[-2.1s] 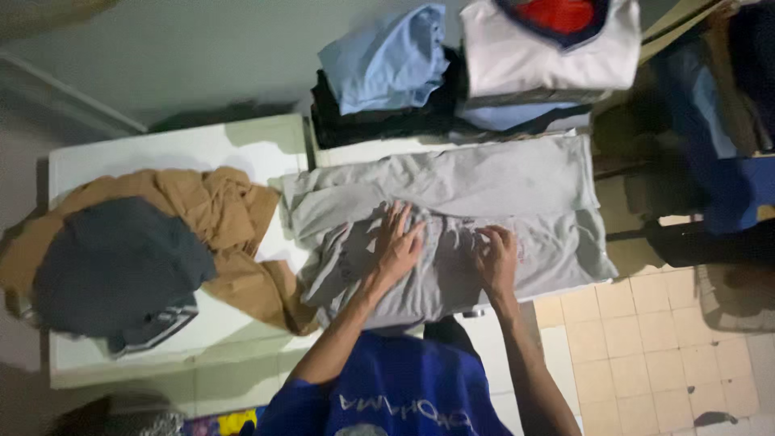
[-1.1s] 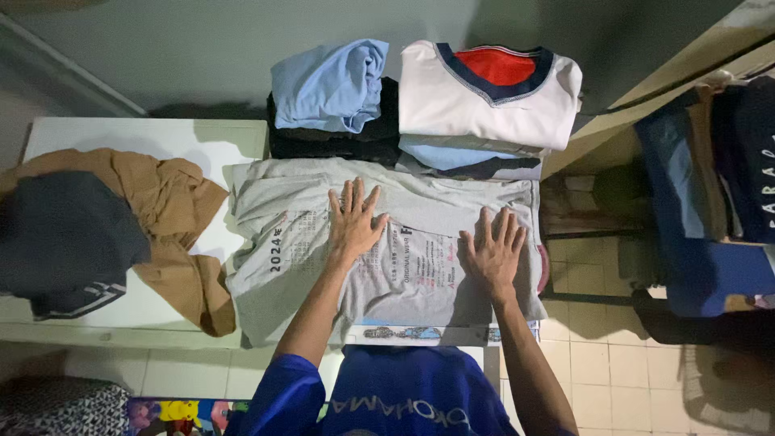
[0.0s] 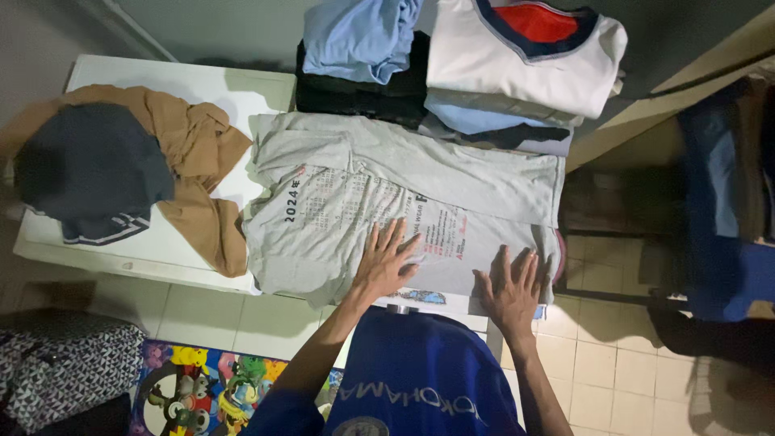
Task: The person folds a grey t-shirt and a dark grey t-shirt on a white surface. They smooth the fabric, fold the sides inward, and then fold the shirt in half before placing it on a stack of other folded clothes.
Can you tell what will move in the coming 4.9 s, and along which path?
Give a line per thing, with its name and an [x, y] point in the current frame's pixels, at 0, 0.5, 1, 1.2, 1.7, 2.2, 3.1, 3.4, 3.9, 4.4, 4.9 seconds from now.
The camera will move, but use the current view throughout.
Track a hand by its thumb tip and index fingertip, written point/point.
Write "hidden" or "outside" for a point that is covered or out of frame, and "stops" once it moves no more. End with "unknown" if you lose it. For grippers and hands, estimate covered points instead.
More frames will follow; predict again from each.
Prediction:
light grey t-shirt with calendar print: [397, 212] [397, 210] [400, 207] [397, 205] [399, 208] [399, 198] [396, 190] stops
left hand: [415, 269]/[418, 235] [415, 270]/[414, 230] [411, 288]/[414, 269] [412, 281]/[411, 273] [413, 268]/[413, 266] [391, 238]/[397, 234] [386, 180]/[384, 174] [425, 205]/[430, 183] [442, 212]/[449, 179] [442, 220]/[448, 187] [357, 243]/[353, 235]
right hand: [479, 275]/[507, 246] [487, 280]/[519, 253] [508, 303]/[507, 283] [518, 301]/[515, 287] [527, 284]/[526, 272] [556, 279]/[555, 259] [561, 217]/[567, 215] [541, 198]/[551, 192] [458, 213]/[470, 185] [457, 220]/[468, 192] [404, 239]/[402, 222]

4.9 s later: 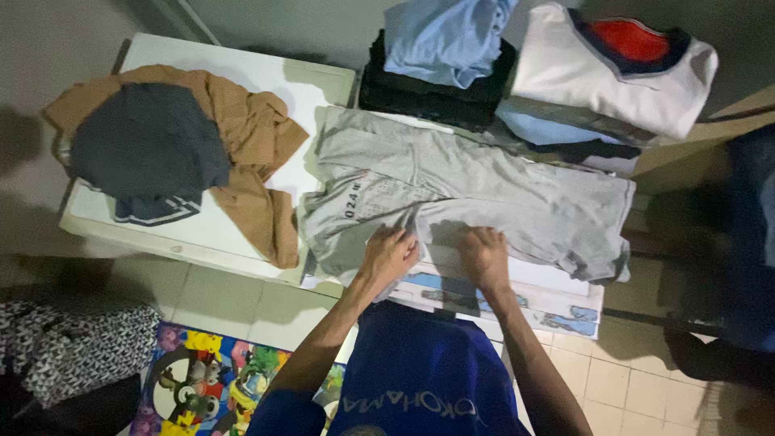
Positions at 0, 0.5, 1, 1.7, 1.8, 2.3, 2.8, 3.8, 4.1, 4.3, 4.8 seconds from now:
light grey t-shirt with calendar print: [460, 200] [448, 194] [453, 190] [472, 187] [473, 182] [470, 184] [475, 180] [471, 183] [478, 184] [478, 182] [479, 189]
left hand: [420, 248]/[415, 239] [371, 271]/[369, 262] [357, 228]/[357, 209] [348, 157]/[350, 152] [353, 145]/[355, 143] [344, 160]/[350, 152] [345, 186]/[344, 187] [427, 204]/[430, 198] [433, 194]/[435, 188] [431, 192]/[437, 183] [484, 212]/[493, 185]
right hand: [464, 247]/[465, 231] [402, 236]/[410, 217] [400, 215]/[407, 202] [433, 179]/[436, 173] [436, 175]/[435, 168] [429, 170]/[422, 168] [435, 198]/[431, 190] [442, 209]/[443, 193] [453, 198]/[455, 192] [457, 200]/[458, 189] [514, 219]/[526, 192]

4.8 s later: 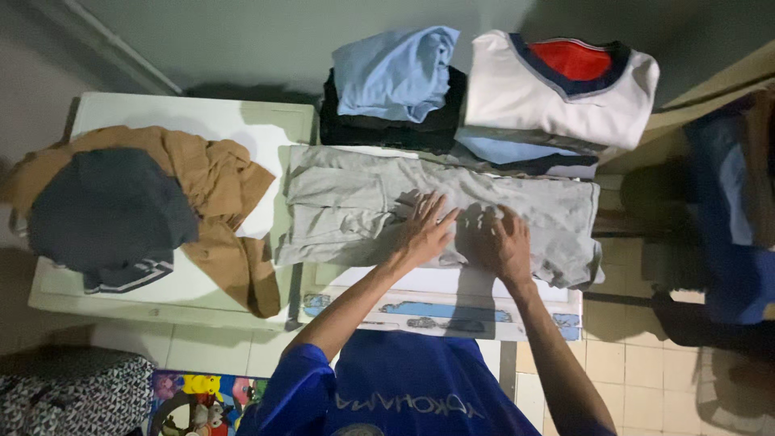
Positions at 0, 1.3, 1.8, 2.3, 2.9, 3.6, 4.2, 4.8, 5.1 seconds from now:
light grey t-shirt with calendar print: [442, 216] [423, 223] [427, 224] [418, 226] [416, 224] [420, 224] [425, 224] [420, 218] [445, 217]
left hand: [450, 236]/[455, 210] [503, 260]/[507, 237] [533, 275]/[538, 242] [531, 289]/[540, 252] [528, 284]/[535, 250] [535, 287]/[540, 253] [551, 302]/[554, 271] [557, 284]/[573, 263] [583, 275]/[591, 241]
right hand: [479, 241]/[487, 215] [530, 246]/[532, 216] [555, 263]/[568, 234] [545, 292]/[566, 265] [563, 281]/[573, 265] [568, 253]/[566, 244] [576, 226]/[585, 210] [563, 208]/[572, 203] [594, 200]/[601, 190]

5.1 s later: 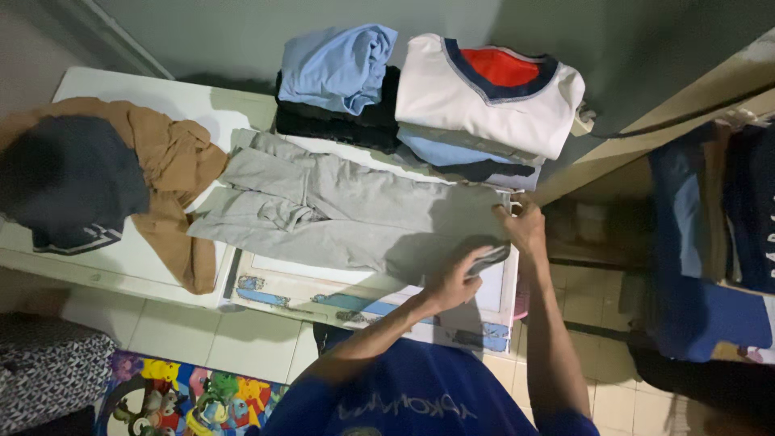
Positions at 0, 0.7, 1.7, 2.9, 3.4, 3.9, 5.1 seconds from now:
light grey t-shirt with calendar print: [357, 211] [332, 216] [315, 218] [323, 209] [322, 211] stops
left hand: [481, 278]/[489, 246] [408, 272]/[397, 237] [386, 265]/[388, 254] [408, 216]/[418, 203] [420, 216]/[426, 197] [390, 293]/[398, 269] [380, 285]/[389, 269]
right hand: [497, 207]/[507, 200] [437, 256]/[435, 245] [395, 287]/[389, 272] [393, 297]/[390, 267] [391, 295]/[386, 264] [398, 302]/[396, 281] [406, 299]/[403, 275]

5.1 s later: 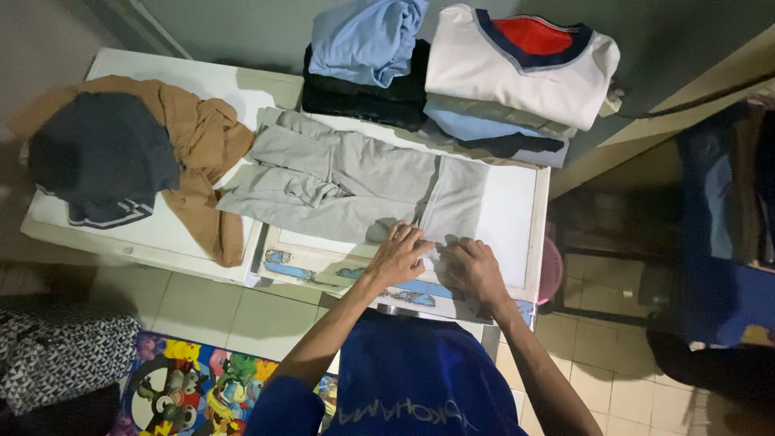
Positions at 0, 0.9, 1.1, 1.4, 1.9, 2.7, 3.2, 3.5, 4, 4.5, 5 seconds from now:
light grey t-shirt with calendar print: [361, 188] [363, 186] [361, 187] [365, 189] [363, 190] [391, 196] [366, 191] [370, 196] stops
left hand: [420, 260]/[430, 244] [439, 262]/[442, 249] [455, 259]/[458, 243] [481, 262]/[471, 232] [466, 264]/[473, 242] [482, 259]/[485, 238] [413, 243]/[413, 230] [426, 259]/[417, 235] [432, 269]/[436, 254] [436, 272]/[439, 253] [435, 273]/[430, 260]
right hand: [449, 273]/[446, 250] [476, 247]/[475, 241] [489, 227]/[486, 218] [485, 186]/[492, 182] [490, 184]/[491, 188] [515, 175]/[520, 179] [440, 182]/[440, 180] [440, 223]/[441, 209] [447, 274]/[451, 258] stops

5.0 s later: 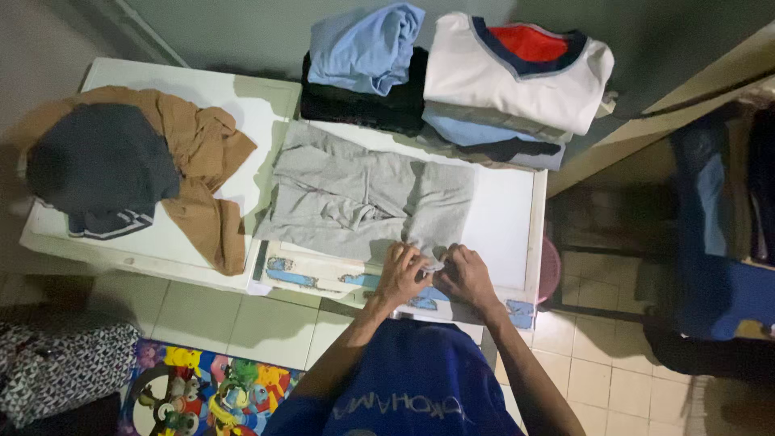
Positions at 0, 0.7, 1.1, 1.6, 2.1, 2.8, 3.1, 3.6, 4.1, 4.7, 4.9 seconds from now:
left hand: [431, 276]/[425, 263] [424, 272]/[420, 267] [419, 258]/[417, 256] [424, 181]/[426, 166] [430, 164]/[428, 163] [431, 163]/[428, 160] [432, 166]/[434, 152] [431, 187]/[435, 153] [433, 245]/[440, 220] [410, 259]/[409, 232] [408, 260]/[413, 227]
right hand: [442, 278]/[445, 258] [436, 273]/[444, 264] [437, 279]/[446, 266] [471, 196]/[477, 188] [461, 169]/[470, 172] [469, 174]/[472, 174] [469, 176]/[471, 168] [467, 174]/[473, 170] [462, 199]/[463, 186] [426, 213]/[436, 188] [416, 202]/[424, 173]

